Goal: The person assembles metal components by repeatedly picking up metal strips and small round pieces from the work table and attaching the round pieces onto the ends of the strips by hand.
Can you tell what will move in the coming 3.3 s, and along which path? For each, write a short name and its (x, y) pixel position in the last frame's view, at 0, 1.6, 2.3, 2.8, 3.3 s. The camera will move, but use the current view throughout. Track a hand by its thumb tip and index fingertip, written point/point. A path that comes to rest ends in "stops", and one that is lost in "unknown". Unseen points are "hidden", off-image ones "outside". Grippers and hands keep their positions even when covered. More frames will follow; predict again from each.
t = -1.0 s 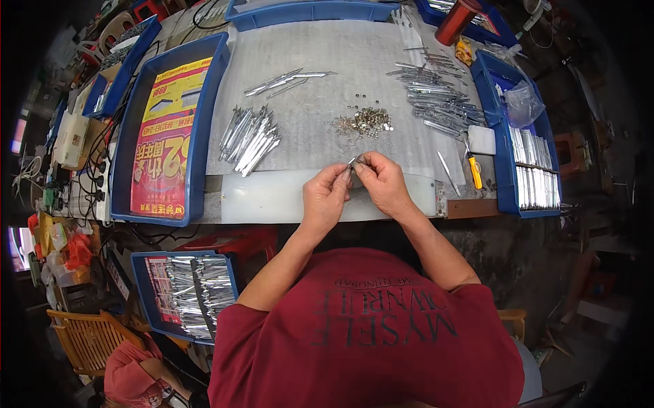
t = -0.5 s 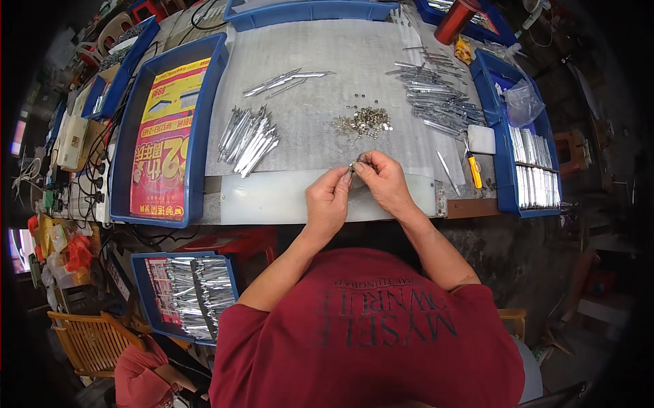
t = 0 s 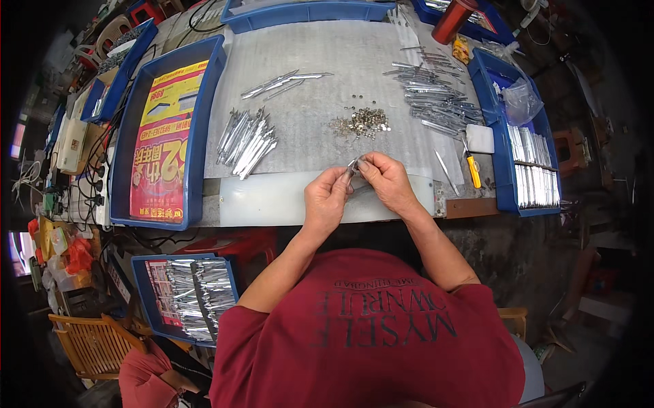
small round metal piece: hidden hidden (377, 136) (375, 143) (366, 165)
right hand: (361, 164)/(358, 166) (386, 144)/(387, 142) (383, 140)/(383, 140) (380, 146)/(380, 146) (370, 165)/(367, 166)

